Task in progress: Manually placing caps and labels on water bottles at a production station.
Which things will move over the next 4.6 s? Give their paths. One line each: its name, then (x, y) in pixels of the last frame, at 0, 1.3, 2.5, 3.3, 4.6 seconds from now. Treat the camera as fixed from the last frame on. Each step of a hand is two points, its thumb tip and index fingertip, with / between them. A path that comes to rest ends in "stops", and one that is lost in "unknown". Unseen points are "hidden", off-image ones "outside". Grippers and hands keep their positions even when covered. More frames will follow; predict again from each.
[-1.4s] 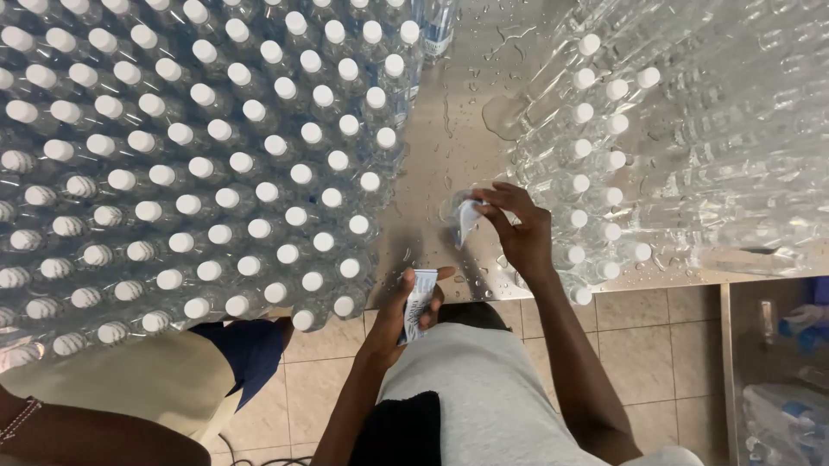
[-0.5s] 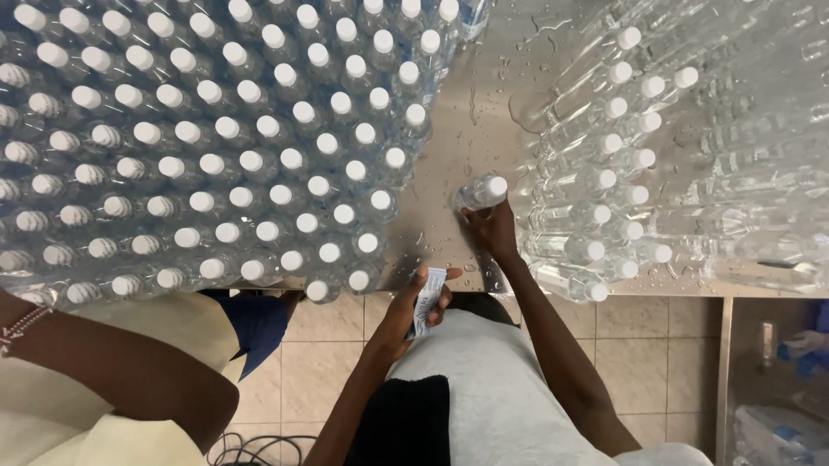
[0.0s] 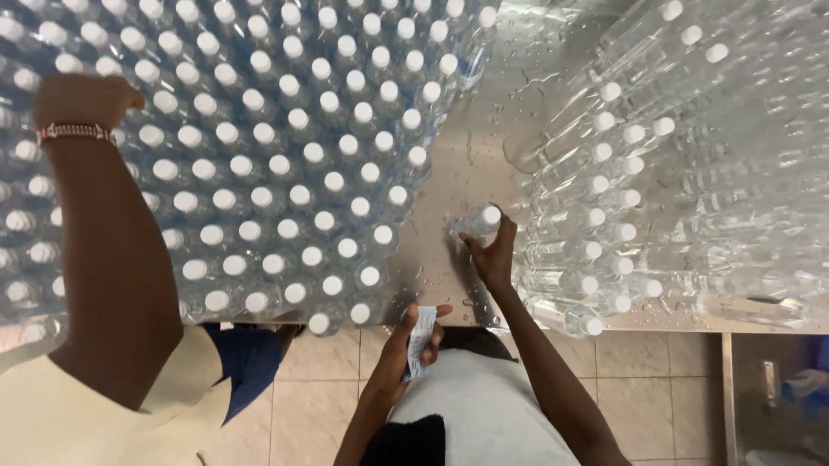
stack of blue and white labels: (420, 340) (402, 353) (432, 339) (416, 347) (383, 379)
clear white-capped water bottle: (478, 224) (462, 60) stops
clear white-capped water bottle: hidden (567, 116) (476, 250) (476, 250) (470, 171)
blue and white sleeve label: hidden hidden (447, 313) (476, 249) (464, 182)
left hand: (412, 309)/(451, 308) (392, 319)/(430, 317) (425, 305)/(455, 317) (403, 312)/(442, 313) (370, 347)/(417, 336)
right hand: (461, 234)/(494, 206) (549, 105)/(578, 101) (442, 318)/(442, 294) (491, 261)/(501, 241) (453, 184)/(490, 159)

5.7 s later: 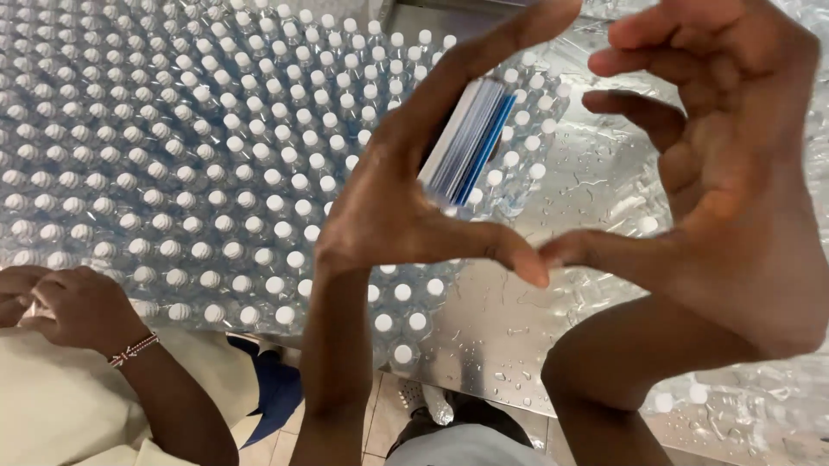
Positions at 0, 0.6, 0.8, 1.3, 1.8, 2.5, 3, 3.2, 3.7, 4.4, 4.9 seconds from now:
stack of blue and white labels: (466, 142) (414, 285) (434, 384) (424, 407) (452, 393) (464, 390) (455, 384) (453, 387) (436, 398) (414, 414) (418, 407)
clear white-capped water bottle: hidden hidden hidden (582, 240) (504, 325) (510, 318) (510, 318) (510, 318) (510, 321) (512, 249) (509, 210)
blue and white sleeve label: hidden hidden hidden hidden hidden (498, 349) (516, 314) (514, 310) (502, 322) (506, 255) (503, 218)
left hand: (550, 290)/(538, 24) (431, 269)/(443, 264) (447, 367)/(478, 363) (433, 381)/(468, 382) (451, 358)/(491, 375) (465, 360)/(495, 377) (453, 354)/(485, 364) (453, 358)/(484, 367) (431, 369)/(465, 377) (410, 389)/(445, 386) (416, 382)/(451, 379)
right hand: (547, 283)/(666, 39) (629, 256)/(677, 218) (649, 227)/(671, 213) (574, 251)/(576, 223) (489, 334)/(496, 306) (509, 352)/(509, 327) (527, 332)/(538, 314) (506, 334)/(536, 309) (486, 336)/(517, 314) (498, 260)/(520, 257) (595, 236)/(620, 217)

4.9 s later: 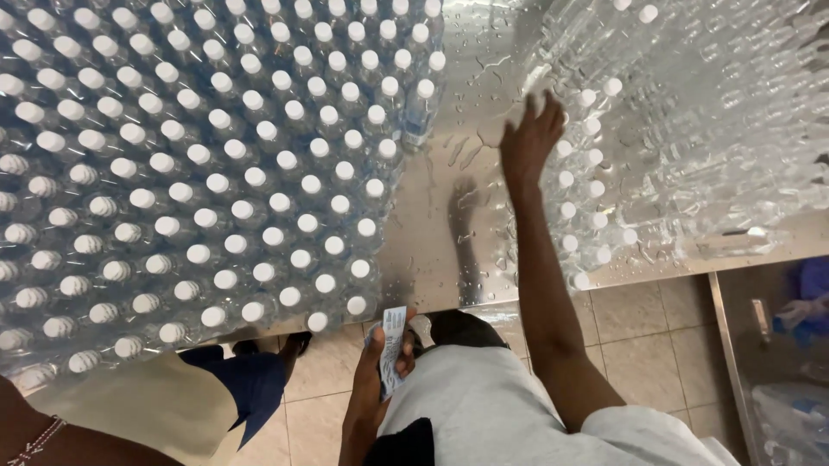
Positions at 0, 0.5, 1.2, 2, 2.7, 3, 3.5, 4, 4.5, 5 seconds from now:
stack of blue and white labels: (391, 349) (403, 348) (430, 327) (424, 320) (418, 330) (421, 337) (404, 345) (401, 352) (389, 351) (385, 348)
clear white-capped water bottle: (524, 141) (514, 140) (458, 233) (458, 233) (458, 233) (458, 233) (456, 235) (457, 233) (442, 194) (402, 142)
blue and white sleeve label: hidden hidden (439, 295) (489, 238) (459, 228) (462, 226) (456, 234) (451, 236) (440, 199) hidden
left hand: (379, 329)/(414, 311) (393, 326)/(432, 311) (430, 294)/(453, 299) (414, 285)/(446, 284) (406, 298)/(438, 294) (410, 305)/(442, 302) (389, 316)/(424, 305) (386, 323)/(422, 310) (372, 323)/(408, 308) (373, 319)/(407, 305)
right hand: (512, 121)/(530, 92) (518, 138)/(509, 113) (440, 302)/(433, 270) (498, 217)/(499, 213) (466, 250)/(475, 220) (451, 243)/(475, 210) (451, 253)/(471, 207) (440, 252)/(453, 250) (432, 205)/(458, 180) (471, 161)/(481, 138)

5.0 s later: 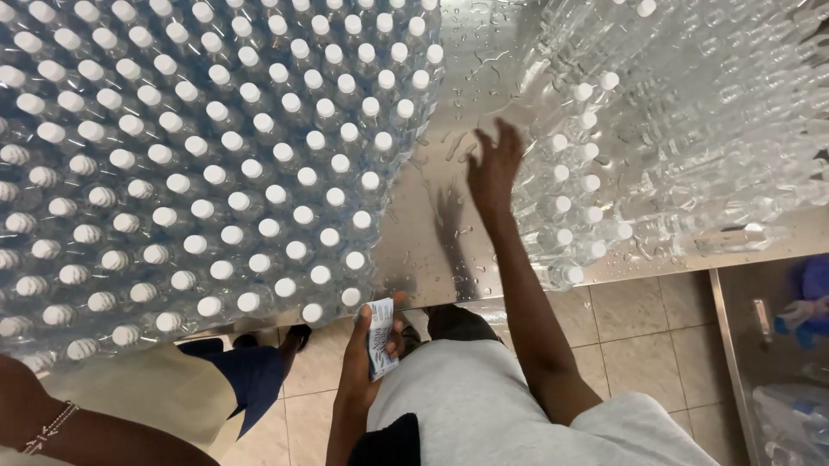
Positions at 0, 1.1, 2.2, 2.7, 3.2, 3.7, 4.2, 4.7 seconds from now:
stack of blue and white labels: (380, 337) (420, 317) (416, 315) (404, 325) (400, 320) (387, 327) (404, 333) (420, 334)
clear white-capped water bottle: hidden (451, 234) (454, 234) (452, 233) (449, 217) (430, 124) stops
clear white-capped water bottle: hidden hidden hidden hidden hidden hidden (532, 197) (478, 218)
blue and white sleeve label: hidden (428, 291) (456, 233) (445, 236) (444, 221) (428, 134) stops
left hand: (367, 307)/(402, 295) (415, 284)/(445, 300) (411, 283)/(439, 284) (394, 295)/(427, 291) (392, 291)/(426, 287) (375, 295)/(408, 286) (400, 304)/(437, 298) (417, 303)/(454, 305)
right hand: (468, 153)/(478, 129) (430, 302)/(428, 280) (444, 250)/(471, 207) (431, 251)/(448, 226) (437, 233)/(462, 200) (419, 144)/(453, 104) (511, 177)/(545, 170) (469, 221)/(479, 192)

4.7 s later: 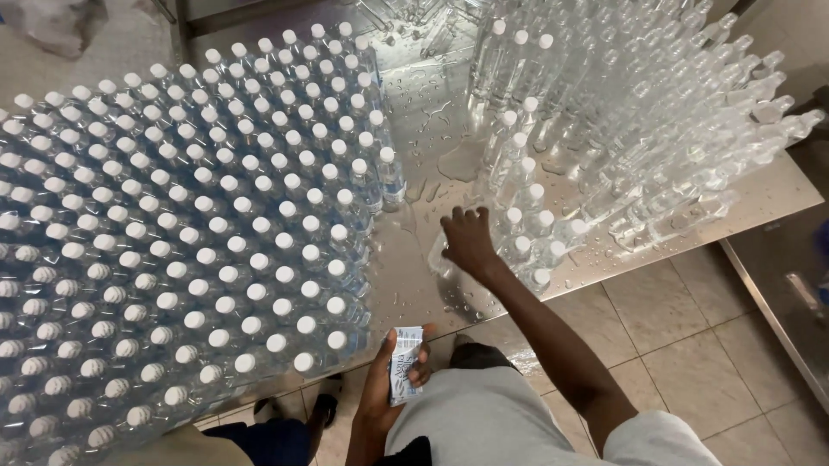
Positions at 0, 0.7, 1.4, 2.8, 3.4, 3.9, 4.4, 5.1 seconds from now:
stack of blue and white labels: (405, 364) (450, 356) (475, 348) (375, 384) (371, 407) (383, 392) (378, 381) (380, 383)
clear white-capped water bottle: (453, 249) (444, 283) stops
blue and white sleeve label: hidden hidden (477, 301) (421, 286) (416, 285) (423, 284) (423, 288) (424, 294)
left hand: (395, 333)/(434, 330) (431, 326)/(466, 314) (464, 322)/(488, 316) (349, 376)/(387, 346) (343, 400)/(382, 361) (356, 382)/(392, 352) (348, 372)/(388, 345) (353, 376)/(392, 346)
right hand: (445, 253)/(447, 224) (451, 292)/(421, 275) (478, 318)/(463, 302) (454, 281)/(449, 273) (456, 285)/(454, 263) (451, 295)/(449, 261) (445, 307)/(449, 250) (438, 303)/(446, 293)

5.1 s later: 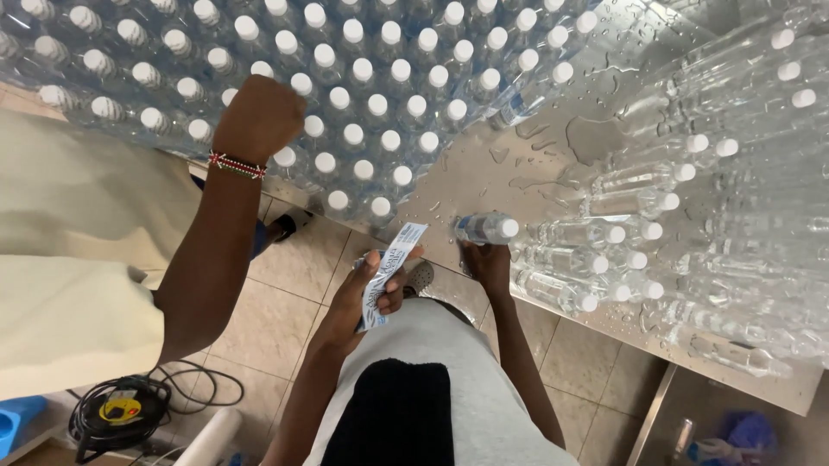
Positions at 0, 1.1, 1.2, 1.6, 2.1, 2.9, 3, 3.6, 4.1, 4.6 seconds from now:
stack of blue and white labels: (389, 274) (356, 274) (349, 279) (356, 272) (401, 275) (433, 283) (425, 283) (406, 281) (404, 280) (396, 277)
clear white-capped water bottle: (486, 229) (491, 194) (496, 161) (496, 117) stops
clear white-capped water bottle: (582, 234) (582, 234) (582, 234) (582, 234) (561, 227) (501, 224) (501, 224) (501, 224) (491, 222) (488, 220)
blue and white sleeve label: (474, 229) (481, 197) (488, 167) (485, 127) stops
blue and white sleeve label: hidden hidden hidden hidden hidden (463, 257) (469, 257) (501, 221) (486, 223) (476, 222)
left hand: (375, 251)/(418, 251) (346, 253)/(389, 247) (337, 257)/(383, 250) (346, 248)/(390, 246) (396, 251)/(437, 256) (438, 251)/(455, 278) (431, 251)/(448, 277) (414, 246)/(443, 256) (413, 246)/(440, 256) (402, 243)/(430, 250)
right hand: (462, 239)/(474, 236) (477, 203)/(506, 188) (477, 170)/(512, 153) (504, 166)/(544, 135) (555, 222)/(568, 196) (466, 261)/(471, 226) (482, 259)/(489, 228) (498, 239)/(519, 212) (473, 237)/(512, 209) (466, 234)/(487, 226)

